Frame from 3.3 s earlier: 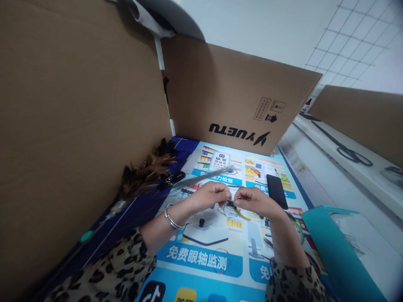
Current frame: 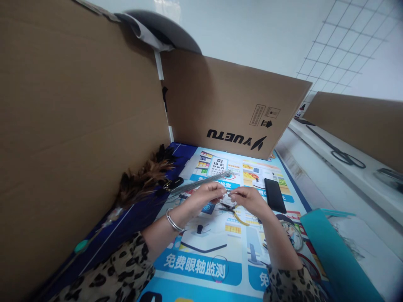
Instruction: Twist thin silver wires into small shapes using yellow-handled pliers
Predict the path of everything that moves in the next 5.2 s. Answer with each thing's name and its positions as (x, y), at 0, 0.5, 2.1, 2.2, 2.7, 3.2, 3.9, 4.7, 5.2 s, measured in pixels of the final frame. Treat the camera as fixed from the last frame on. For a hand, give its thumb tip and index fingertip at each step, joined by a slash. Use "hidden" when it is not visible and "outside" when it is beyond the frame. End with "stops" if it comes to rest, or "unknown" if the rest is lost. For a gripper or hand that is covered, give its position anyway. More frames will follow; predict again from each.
small twisted silver wire piece: (227, 193) (225, 194) (225, 196) (224, 196) (220, 191) (216, 186) (218, 188) (222, 190) (225, 194)
short thin silver wire: hidden hidden hidden hidden hidden hidden (221, 204) (233, 186) (228, 192)
right hand: (232, 196)/(230, 199) (230, 198)/(228, 200) (230, 197)/(230, 202) (232, 195)/(231, 199) (232, 208)/(231, 209) (219, 209)/(219, 211) (226, 204)/(224, 205) (239, 188)/(234, 186) (236, 194)/(228, 195)

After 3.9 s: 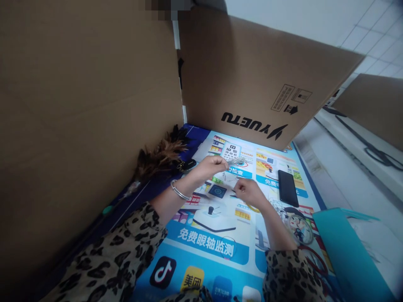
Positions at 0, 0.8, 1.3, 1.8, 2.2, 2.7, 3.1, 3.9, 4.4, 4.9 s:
small twisted silver wire piece: (234, 174) (237, 177) (241, 182) (242, 182) (241, 183) (242, 184) (243, 186) (246, 187) (244, 187) (241, 185)
short thin silver wire: (232, 190) (250, 174) (244, 180) (244, 182) hidden hidden hidden hidden hidden hidden
right hand: (238, 191)/(236, 192) (257, 177)/(250, 175) (253, 183)/(244, 183) (252, 186)/(242, 184) (251, 189)/(239, 183) (249, 190)/(238, 183) (251, 186)/(244, 181) (254, 187)/(247, 184) (252, 187)/(246, 186) (251, 189)/(244, 187)

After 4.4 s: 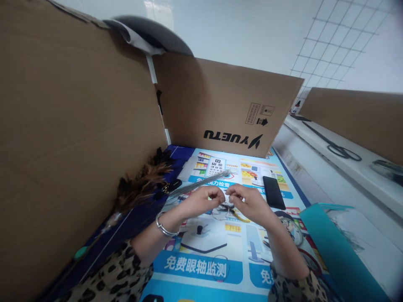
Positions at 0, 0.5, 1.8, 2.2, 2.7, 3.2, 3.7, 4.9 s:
yellow-handled pliers: (232, 211) (232, 211) (232, 211) (232, 211) (232, 211) (232, 211) (232, 212) (244, 196)
right hand: (234, 197)/(228, 196) (233, 198)/(226, 198) (229, 195)/(224, 195) (229, 194)/(226, 194) (230, 194)/(226, 193) (229, 193)/(227, 192) (237, 219)/(234, 203) (241, 201)/(243, 194)

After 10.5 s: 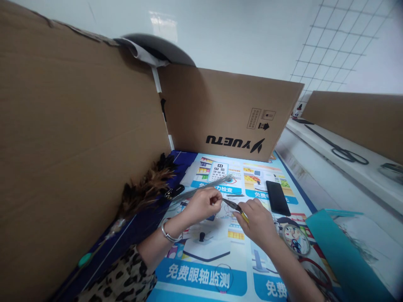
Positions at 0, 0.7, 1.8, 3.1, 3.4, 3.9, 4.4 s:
right hand: (237, 213)/(240, 209) (237, 212)/(240, 212) (234, 215)/(236, 210) (235, 212)/(239, 212) (236, 212)/(239, 212) (236, 212)/(239, 213) (235, 214)/(235, 215)

